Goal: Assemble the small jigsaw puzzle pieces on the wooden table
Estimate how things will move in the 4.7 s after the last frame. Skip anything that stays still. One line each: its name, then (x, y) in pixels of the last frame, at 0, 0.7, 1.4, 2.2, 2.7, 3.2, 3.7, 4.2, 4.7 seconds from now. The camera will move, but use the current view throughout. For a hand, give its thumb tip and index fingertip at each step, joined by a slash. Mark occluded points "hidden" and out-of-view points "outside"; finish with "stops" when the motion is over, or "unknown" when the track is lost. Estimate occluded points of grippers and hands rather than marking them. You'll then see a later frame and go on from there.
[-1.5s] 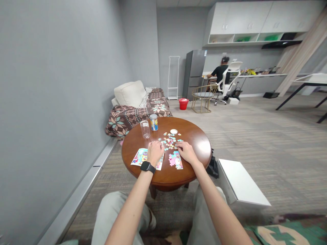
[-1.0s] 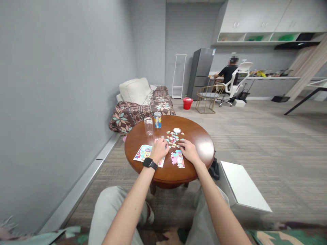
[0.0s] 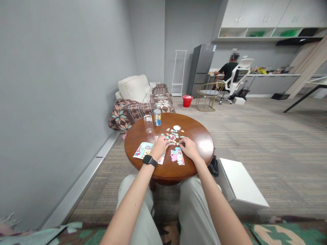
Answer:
left hand: (170, 144)/(169, 145) (169, 143)/(171, 144) (169, 144)/(171, 144) (169, 144)/(171, 144) (168, 144)/(170, 145) (168, 144)/(171, 145) (172, 145)/(173, 145) stops

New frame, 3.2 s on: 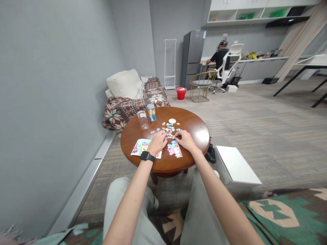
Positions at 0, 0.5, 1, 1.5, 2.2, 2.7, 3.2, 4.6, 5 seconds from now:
left hand: (165, 139)/(167, 139) (168, 139)/(169, 139) (170, 141)/(172, 141) (169, 140)/(171, 139) (170, 140)/(170, 140) (170, 139)/(169, 140) (171, 141)/(170, 139) (169, 138)/(169, 139) (169, 138)/(169, 139)

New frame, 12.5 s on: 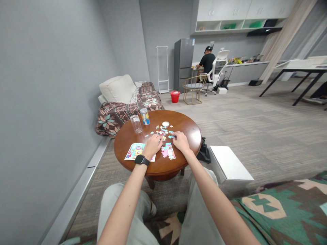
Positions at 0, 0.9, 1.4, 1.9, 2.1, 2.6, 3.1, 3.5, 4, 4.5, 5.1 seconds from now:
small teal jigsaw piece: (173, 136) (173, 136) (165, 139) stops
right hand: (175, 138)/(171, 136) (172, 138)/(169, 137) (167, 140)/(165, 141) stops

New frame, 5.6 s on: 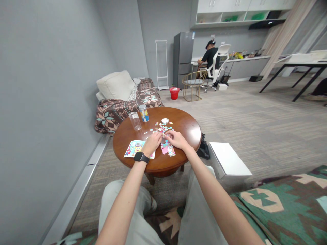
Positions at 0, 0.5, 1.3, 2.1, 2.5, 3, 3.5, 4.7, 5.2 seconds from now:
small teal jigsaw piece: (164, 135) (164, 135) (164, 135) (164, 135) (165, 135) (165, 135) (165, 135) (173, 134) (172, 134)
left hand: (162, 137)/(164, 138) (162, 137)/(164, 138) (163, 137)/(164, 138) (162, 137)/(164, 137) (162, 137)/(164, 137) (162, 136)/(164, 137) (163, 137)/(165, 137) (159, 133)/(158, 136) (160, 134)/(157, 135)
right hand: (165, 137)/(165, 137) (166, 136)/(164, 136) (166, 137)/(165, 137) (165, 137)/(164, 134) (165, 138)/(165, 135) (165, 138)/(165, 136) (166, 137)/(166, 138) (175, 135)/(171, 133) (175, 135)/(172, 133)

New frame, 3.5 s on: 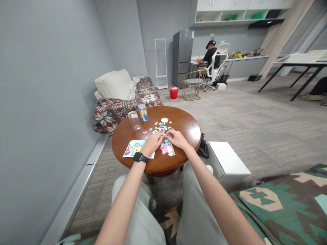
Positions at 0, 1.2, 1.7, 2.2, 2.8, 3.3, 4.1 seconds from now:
small teal jigsaw piece: (164, 135) (173, 133) stops
left hand: (162, 137)/(164, 137) (158, 133)/(157, 136) stops
right hand: (165, 137)/(166, 138) (174, 135)/(171, 133) (175, 135)/(171, 132) (172, 136)/(168, 136) (173, 137)/(169, 136) stops

